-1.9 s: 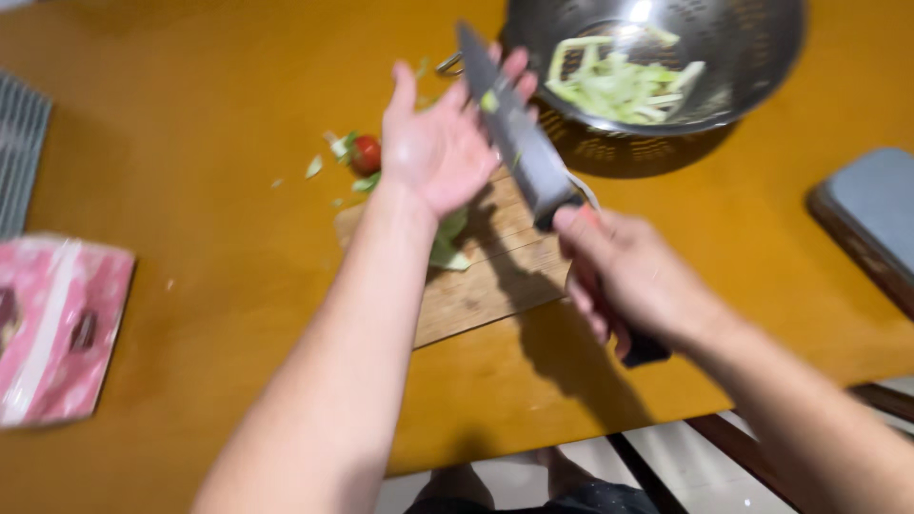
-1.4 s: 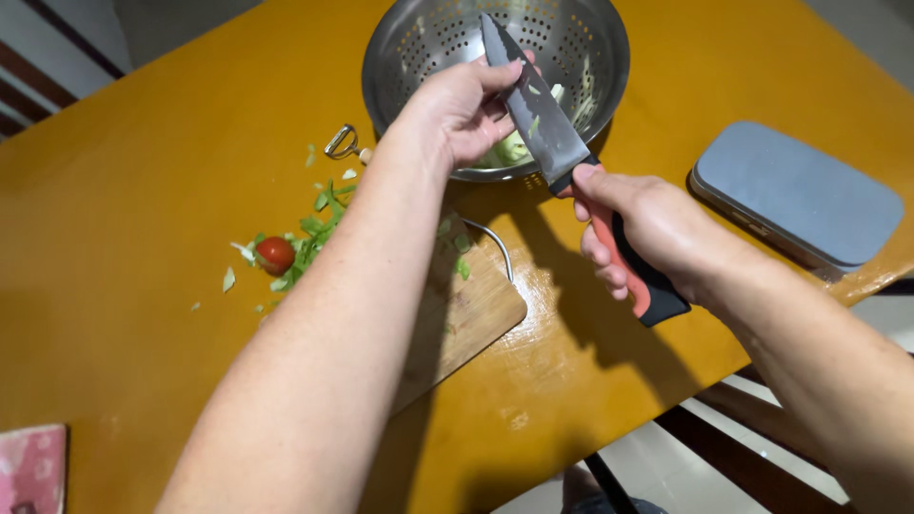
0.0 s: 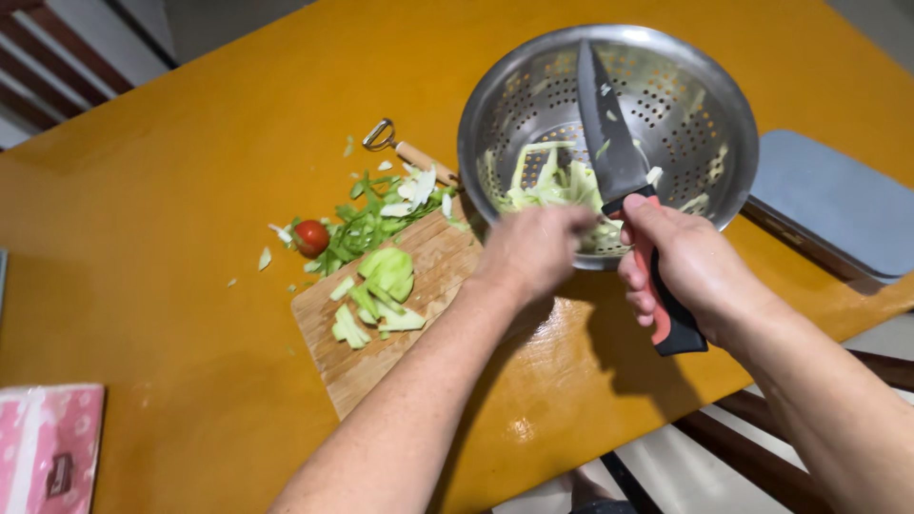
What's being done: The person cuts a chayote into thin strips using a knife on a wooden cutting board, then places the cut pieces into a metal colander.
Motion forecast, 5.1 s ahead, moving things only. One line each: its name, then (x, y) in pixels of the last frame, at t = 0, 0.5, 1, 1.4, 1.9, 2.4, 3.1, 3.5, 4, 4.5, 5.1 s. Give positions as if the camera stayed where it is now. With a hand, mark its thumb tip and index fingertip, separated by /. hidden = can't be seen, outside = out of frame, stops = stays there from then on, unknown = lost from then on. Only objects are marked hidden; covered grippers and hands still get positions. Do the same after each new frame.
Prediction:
knife with red and black handle: (624, 178) (485, 265) (420, 310) (449, 297) (564, 230) (600, 222) (449, 309) (450, 308) (405, 354) (410, 345) (400, 360)
handful of cut chayote pieces: (350, 328) (342, 308) (337, 307) (344, 304) (464, 178) (512, 163) (571, 143) stops
short thick chayote piece: hidden hidden hidden hidden hidden hidden (361, 291) (353, 288) (294, 295) (342, 327) (332, 330)
left hand: (584, 254)/(597, 232) (339, 300)/(326, 281) (345, 320)/(323, 296) (349, 320)/(326, 301) (469, 193)/(455, 175) (504, 191)/(500, 175) (376, 291)/(347, 271) (356, 294)/(344, 281) (283, 299)/(277, 287) (337, 327)/(325, 316) (327, 321)/(315, 321)
right hand: (631, 198)/(625, 240) (491, 282)/(514, 320) (425, 327)/(451, 357) (455, 315)/(481, 347) (566, 249)/(586, 295) (602, 236)/(615, 283) (454, 326)/(476, 355) (456, 324)/(483, 356) (418, 375)/(444, 393) (417, 364)/(448, 380) (410, 378)/(440, 381)

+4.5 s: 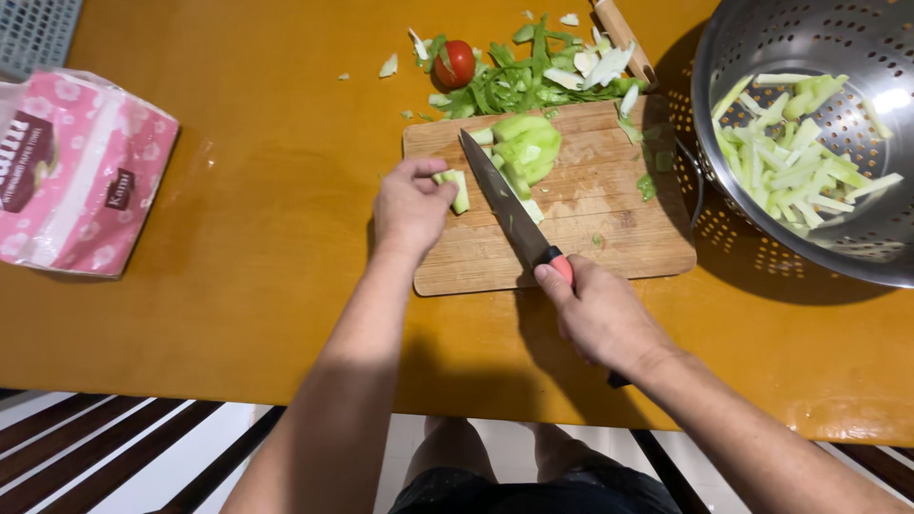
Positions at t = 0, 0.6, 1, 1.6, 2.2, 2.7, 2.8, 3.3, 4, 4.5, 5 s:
knife with red and black handle: (533, 243) (512, 252) (512, 253) (507, 255) (498, 261) (502, 246) (506, 239) (524, 257) (524, 262) (530, 268) (545, 270)
short thick chayote piece: (456, 190) (445, 189) (446, 188) (448, 192) (444, 192) (444, 198) (444, 197) (449, 183) (439, 180) (436, 185) (426, 185)
left hand: (453, 188)/(442, 170) (446, 177)/(431, 171) (437, 188)/(427, 171) (434, 194)/(420, 183) (429, 197)/(419, 189) (434, 196)/(427, 188) (429, 200)/(418, 183) (457, 186)/(438, 172) (444, 180)/(425, 166) (436, 188)/(417, 171) (419, 193)/(402, 173)
right hand: (537, 266)/(554, 296) (520, 276)/(541, 292) (520, 276)/(544, 293) (525, 285)/(554, 290) (524, 287)/(545, 297) (519, 277)/(546, 285) (523, 273)/(552, 285) (531, 280)/(554, 314) (533, 284)/(553, 319) (535, 287)/(561, 327) (554, 282)/(593, 327)

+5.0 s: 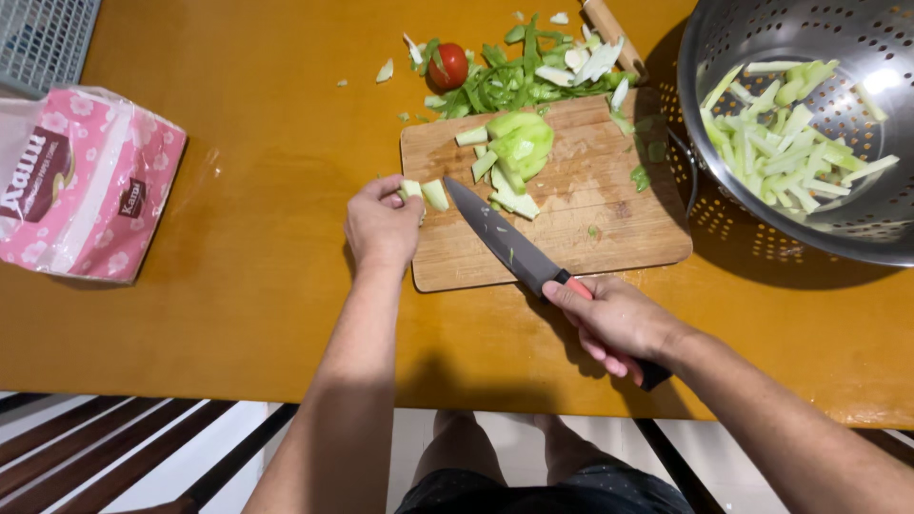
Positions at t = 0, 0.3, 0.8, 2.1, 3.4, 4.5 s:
knife with red and black handle: (538, 271) (516, 275) (568, 246) outside (605, 242) (610, 263)
short thick chayote piece: (423, 193) (416, 194) (462, 126) hidden hidden hidden
flat pale chayote slice: (516, 200) (516, 200) (516, 200) (516, 200) (516, 200) (509, 181)
left hand: (416, 200)/(399, 182) (422, 201)/(405, 185) (470, 137)/(452, 113) (817, 88)/(844, 69) (484, 177)/(483, 187) (532, 179)/(520, 217)
right hand: (548, 283)/(587, 326) (525, 287)/(561, 322) (571, 264)/(611, 311) outside/(904, 324) (604, 265)/(629, 316) (621, 289)/(653, 328)

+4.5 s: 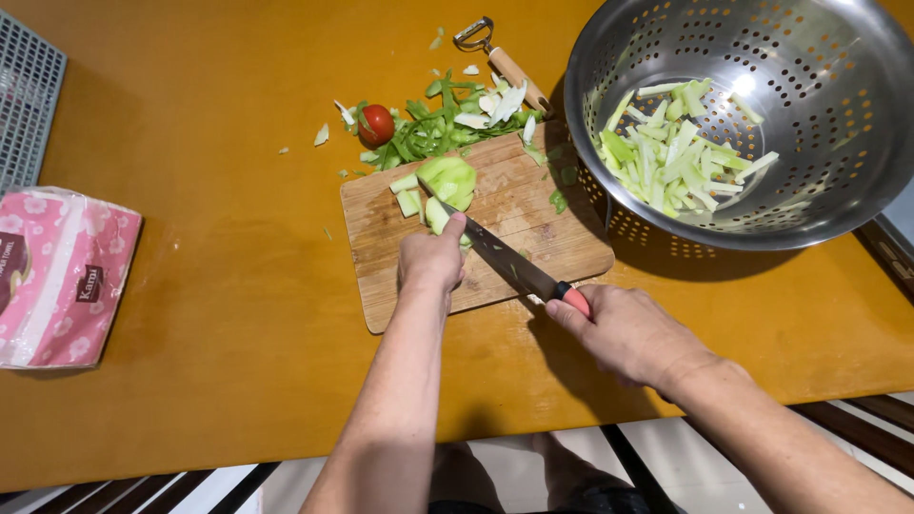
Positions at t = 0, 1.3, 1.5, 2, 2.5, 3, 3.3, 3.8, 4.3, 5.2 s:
knife with red and black handle: (540, 281) (489, 214) (456, 186) (449, 167) (497, 140) (608, 97) (792, 84) (537, 187) (449, 278) (438, 275)
flat pale chayote slice: (440, 218) (412, 206) (411, 205) (406, 208) (428, 184) (453, 159) (509, 157) (419, 231) (386, 245) (393, 242)
thin chayote strip: hidden hidden (432, 221) (438, 210) (449, 201) (534, 161) hidden hidden hidden hidden
left hand: (463, 214)/(459, 249) (404, 201)/(414, 215) (403, 206)/(412, 217) (405, 209)/(413, 218) (429, 189)/(432, 191) (449, 164)/(451, 175) (502, 157)/(511, 160) (418, 233)/(414, 237) (383, 254)/(366, 227) (386, 248)/(370, 229)
right hand: (551, 304)/(590, 337) (481, 265)/(492, 275) (444, 234)/(463, 253) (432, 216)/(449, 234) (461, 192)/(480, 199) (560, 153)/(570, 180) (717, 128)/(714, 139) (552, 216)/(555, 232) (461, 299)/(485, 296) (446, 299)/(467, 299)

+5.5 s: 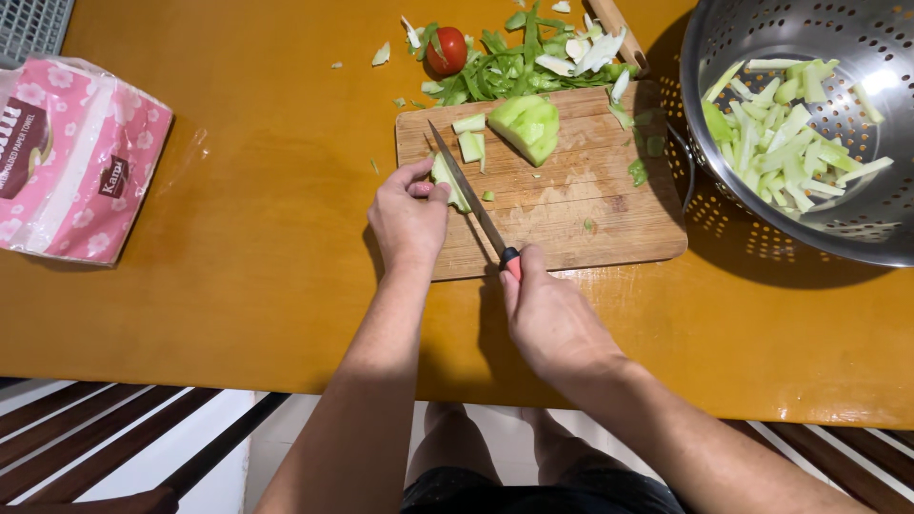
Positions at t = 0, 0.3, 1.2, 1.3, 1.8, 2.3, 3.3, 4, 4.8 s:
knife with red and black handle: (498, 241) (485, 236) (491, 240) (492, 240) (485, 233) (487, 230) (489, 240) (521, 224) (862, 144)
flat pale chayote slice: (448, 183) (448, 180) (444, 184) (445, 183) (448, 180) (445, 177) (453, 189) (466, 171) (812, 1)
left hand: (442, 189)/(428, 165) (442, 191)/(426, 166) (437, 187)/(426, 174) (437, 186)/(426, 175) (441, 192)/(428, 178) (425, 189)/(424, 177) (427, 196)/(429, 192) (443, 194)/(434, 174) (701, 79)/(723, 21)
right hand: (505, 271)/(523, 271) (493, 270)/(516, 276) (500, 273)/(519, 264) (499, 274)/(520, 265) (495, 261)/(515, 266) (498, 264)/(521, 265) (505, 272)/(527, 273) (542, 264)/(577, 254) (853, 215)/(876, 225)

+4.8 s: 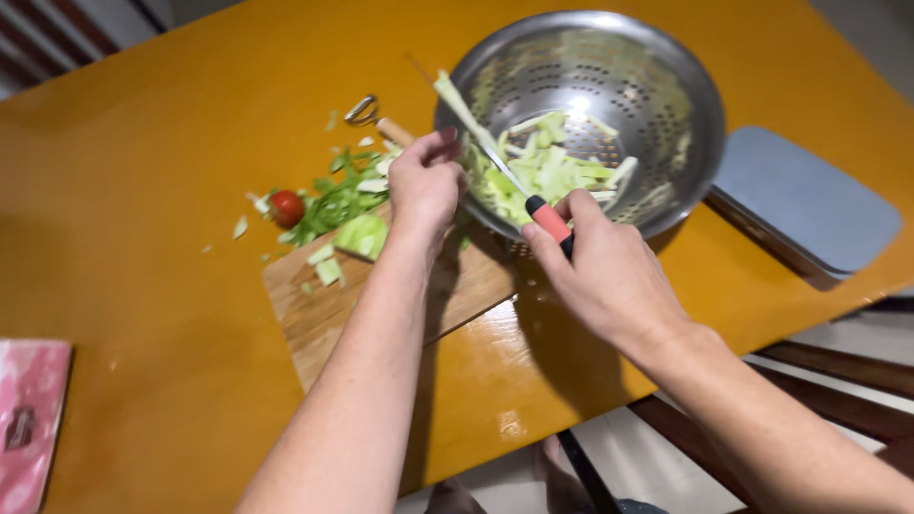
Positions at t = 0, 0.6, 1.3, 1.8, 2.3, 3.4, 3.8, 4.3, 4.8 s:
knife with red and black handle: (518, 186) (586, 182) (593, 176) (455, 243) (411, 271) (354, 327) (350, 327) (351, 336) (374, 304)
flat pale chayote slice: (466, 114) (571, 113) hidden hidden hidden hidden hidden hidden hidden
small rectangular chayote piece: (328, 271) (328, 271) (328, 271) (328, 271) (330, 259) (300, 289) (308, 296) stops
left hand: (454, 167)/(451, 129) (452, 78)/(573, 104) (500, 105)/(515, 129) (322, 246)/(316, 239) (335, 267)/(318, 265) (304, 293)/(298, 292) (303, 300)/(303, 304) (307, 296)/(307, 298) (291, 270)/(289, 268)
right hand: (532, 229)/(564, 226) (607, 204)/(588, 242) (608, 202)/(587, 231) (464, 261)/(471, 289) (413, 292)/(427, 313) (362, 345)/(388, 346) (360, 351)/(391, 351) (364, 362)/(387, 359) (378, 331)/(403, 344)

